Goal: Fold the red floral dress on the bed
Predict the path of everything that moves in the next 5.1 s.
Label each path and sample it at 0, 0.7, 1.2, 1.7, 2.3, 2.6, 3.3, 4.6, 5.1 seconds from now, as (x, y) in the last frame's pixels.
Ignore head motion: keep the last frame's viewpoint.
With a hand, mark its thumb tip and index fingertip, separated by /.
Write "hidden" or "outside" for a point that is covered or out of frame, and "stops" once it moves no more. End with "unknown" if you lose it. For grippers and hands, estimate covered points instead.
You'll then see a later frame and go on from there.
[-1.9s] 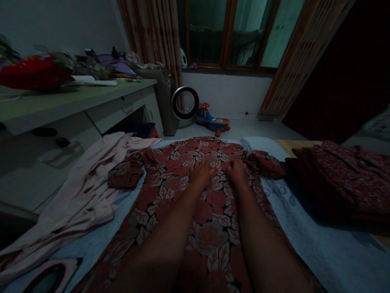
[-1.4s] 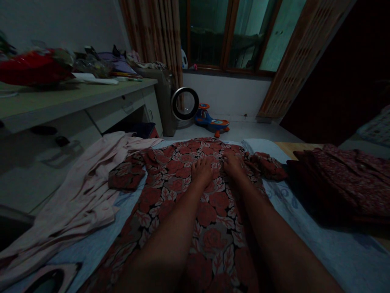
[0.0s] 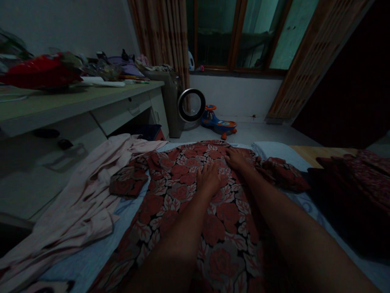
red floral dress: (203, 199) (206, 201) (210, 208) (201, 215) (201, 227) (201, 227) (203, 242) (203, 239) (201, 230)
left hand: (220, 175)/(219, 164) (219, 175)/(218, 164) (220, 173)/(219, 162) (228, 190)/(230, 170) (235, 204)/(239, 193) (239, 200)/(241, 197) (230, 177)/(230, 175) unknown
right hand: (226, 156)/(226, 151) (243, 170)/(243, 169) (282, 171)/(282, 165) (247, 189)/(239, 177) (322, 285)/(325, 279) (319, 283)/(323, 286) outside outside outside

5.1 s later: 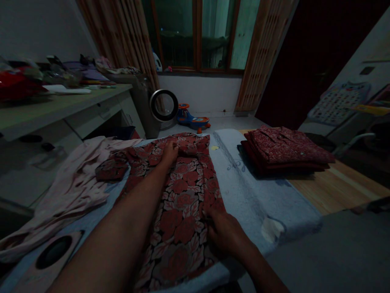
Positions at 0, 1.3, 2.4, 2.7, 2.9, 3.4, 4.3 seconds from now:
red floral dress: (171, 187) (169, 187) (163, 200) stops
left hand: (177, 149)/(178, 145) (197, 160)/(196, 152) (199, 251)/(214, 243) (206, 242)/(214, 240) (205, 236)/(212, 233) (200, 240)/(210, 241) (191, 250)/(205, 247)
right hand: (212, 226)/(206, 220) (210, 233)/(202, 227) (236, 251)/(231, 241) (231, 247)/(229, 238) (232, 246)/(228, 237) (235, 245)/(232, 243) (235, 252)/(226, 248)

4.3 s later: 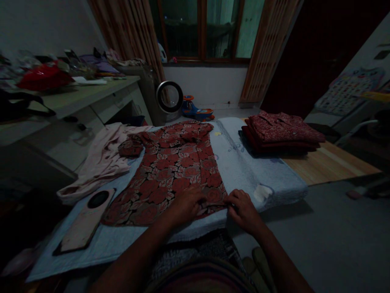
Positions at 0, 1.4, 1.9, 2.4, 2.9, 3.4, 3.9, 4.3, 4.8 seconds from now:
right hand: (231, 206)/(223, 204) (208, 150)/(204, 147) (208, 151)/(203, 147) (205, 152)/(203, 147) (212, 147)/(207, 145) (208, 150)/(206, 145) (207, 151)/(205, 146) (207, 150)/(206, 145) (208, 148)/(207, 146)

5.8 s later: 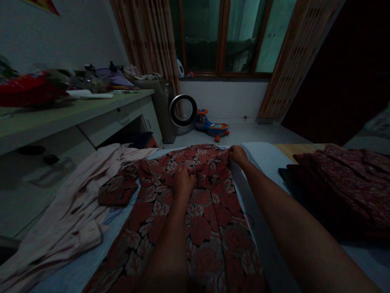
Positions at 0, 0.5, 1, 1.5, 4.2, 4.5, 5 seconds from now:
red floral dress: (186, 210) (186, 209) (186, 208) (187, 208) (189, 219) (188, 221) (186, 219)
left hand: (190, 176)/(192, 174) (179, 171)/(181, 171) (195, 176)/(192, 174) (186, 169)/(188, 170) (171, 178)/(171, 171) (157, 183)/(155, 173) (154, 198)/(157, 187)
right hand: (229, 154)/(227, 153) (228, 151)/(227, 146) (222, 152)/(223, 152) (217, 158)/(216, 154) (219, 198)/(216, 188) (217, 201)/(212, 194) (216, 203)/(212, 193)

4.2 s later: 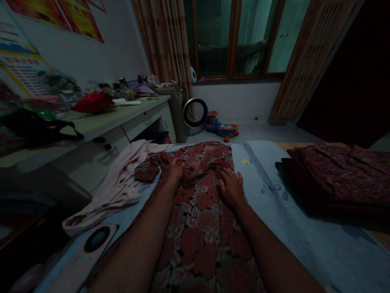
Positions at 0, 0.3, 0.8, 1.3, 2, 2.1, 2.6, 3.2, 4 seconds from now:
left hand: (184, 164)/(184, 160) (173, 167)/(172, 160) (172, 177)/(174, 170) (167, 171)/(161, 159) (161, 176)/(154, 165) (160, 177)/(153, 167) (183, 186)/(188, 182) (181, 178)/(186, 177) (185, 179)/(184, 183)
right hand: (220, 181)/(218, 174) (218, 184)/(215, 179) (218, 185)/(215, 179) (218, 186)/(216, 179) (218, 185)/(216, 179) (218, 185)/(216, 179) (218, 186)/(216, 180) (214, 171)/(218, 167) (218, 170)/(216, 171)

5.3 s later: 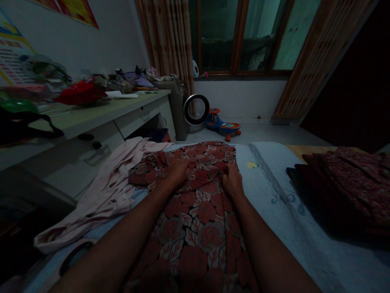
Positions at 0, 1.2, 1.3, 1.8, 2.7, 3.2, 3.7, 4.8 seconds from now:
left hand: (188, 170)/(189, 168) (157, 175)/(157, 175) (157, 177)/(154, 175) (154, 167)/(152, 169) (154, 184)/(157, 173) (150, 183)/(154, 175) (208, 180)/(215, 171) (233, 191)/(232, 181)

